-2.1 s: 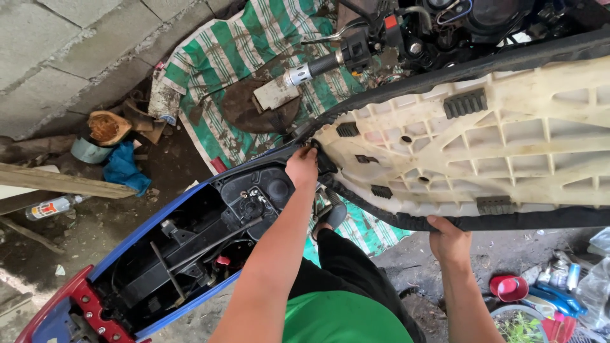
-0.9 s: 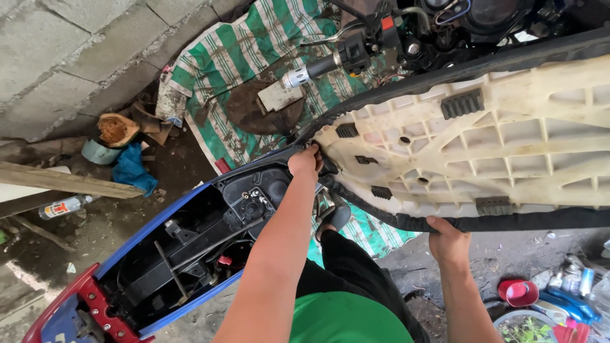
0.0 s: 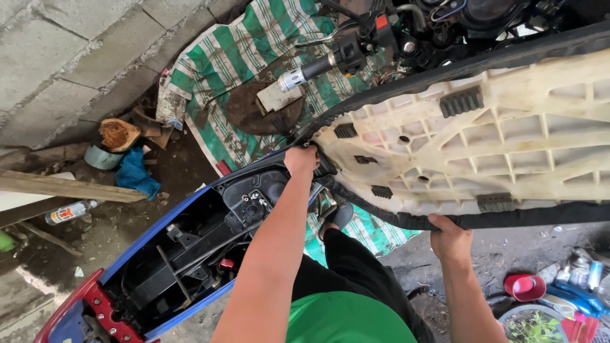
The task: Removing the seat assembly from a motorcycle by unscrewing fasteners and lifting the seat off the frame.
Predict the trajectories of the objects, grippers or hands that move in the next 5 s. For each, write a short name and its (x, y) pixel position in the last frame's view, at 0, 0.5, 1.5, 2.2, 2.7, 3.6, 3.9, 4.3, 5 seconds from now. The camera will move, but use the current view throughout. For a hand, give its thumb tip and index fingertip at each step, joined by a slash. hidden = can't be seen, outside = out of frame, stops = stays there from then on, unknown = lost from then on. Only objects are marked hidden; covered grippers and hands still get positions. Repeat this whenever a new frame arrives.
black motorcycle seat with cream underside: (478, 151) (476, 144) (518, 199) (483, 207) (486, 206) (483, 212) (482, 218) stops
small metal nut: (313, 148) (306, 152) (251, 226) (257, 235) (304, 181) (300, 181) (305, 180) (309, 182) (311, 178)
left hand: (311, 149)/(316, 159) (302, 153)/(307, 157) (249, 233)/(251, 225) (254, 241)/(257, 232) (302, 186)/(306, 180) (296, 184)/(301, 178) (303, 181)/(306, 178) (307, 184)/(309, 181) (308, 180)/(313, 178)
right hand: (438, 222)/(446, 215) (429, 215)/(446, 198) (481, 277)/(489, 276) (416, 275)/(440, 265) (406, 280)/(417, 268) (416, 275)/(423, 280) (416, 277)/(429, 284) (412, 281)/(422, 278) (414, 280)/(423, 276)

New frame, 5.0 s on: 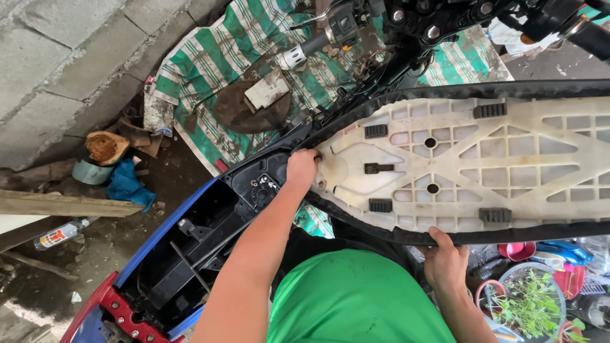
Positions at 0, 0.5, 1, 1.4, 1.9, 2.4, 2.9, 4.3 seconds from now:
right hand: (433, 229)/(440, 225) (433, 228)/(440, 225) (433, 229)/(438, 233) (433, 228)/(437, 235) (432, 229)/(436, 232) (431, 227)/(432, 233) (432, 226)/(436, 234) (436, 227)/(442, 239)

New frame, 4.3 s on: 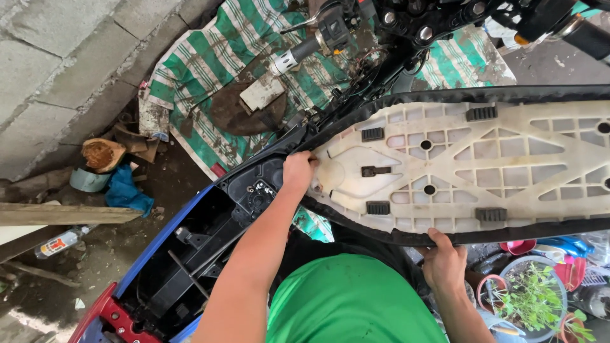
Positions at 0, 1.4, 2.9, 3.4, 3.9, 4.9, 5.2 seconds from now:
black motorcycle seat with cream underside: (483, 164) (484, 160) (467, 162) (465, 165) (467, 168) (475, 170) (476, 170)
small metal nut: (251, 189) (251, 189) hidden (256, 189) (256, 189) (317, 189) (319, 188)
left hand: (316, 162)/(318, 161) (312, 161)/(309, 161) (272, 183)/(278, 167) (258, 187)/(253, 181) (259, 190)/(257, 188) (318, 189)/(323, 188) (320, 188)/(323, 187)
right hand: (434, 229)/(440, 241) (435, 227)/(446, 235) (442, 226)/(454, 229) (442, 230)/(445, 238) (440, 232)/(441, 238) (435, 233)/(438, 239) (436, 233)/(447, 237)

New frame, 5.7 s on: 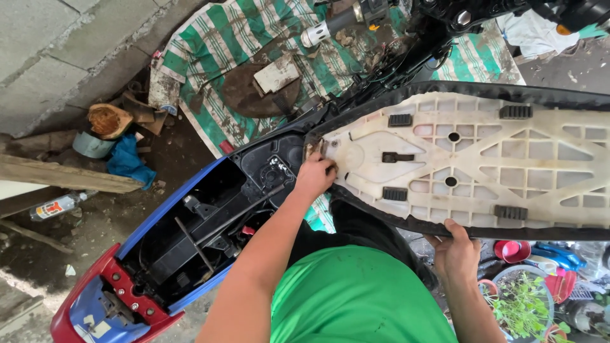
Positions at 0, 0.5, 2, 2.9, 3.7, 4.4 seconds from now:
left hand: (334, 168)/(335, 164) (332, 167)/(332, 171) (333, 165)/(342, 162) (334, 164)/(329, 158) (322, 173)/(330, 168) (306, 168)/(309, 157)
right hand: (448, 221)/(460, 227) (449, 219)/(456, 224) (444, 220)/(446, 223) (442, 222)/(444, 226) (443, 221)/(447, 224) (450, 221)/(450, 223)

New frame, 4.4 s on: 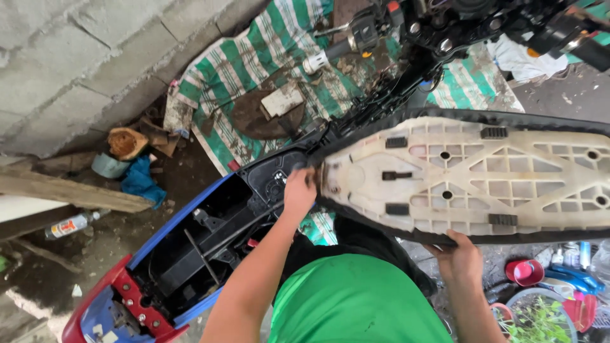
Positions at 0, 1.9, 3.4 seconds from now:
black motorcycle seat with cream underside: (492, 176) outside outside
left hand: (309, 182)/(313, 172) (449, 171)/(444, 172) outside
right hand: (450, 231)/(449, 233) outside outside

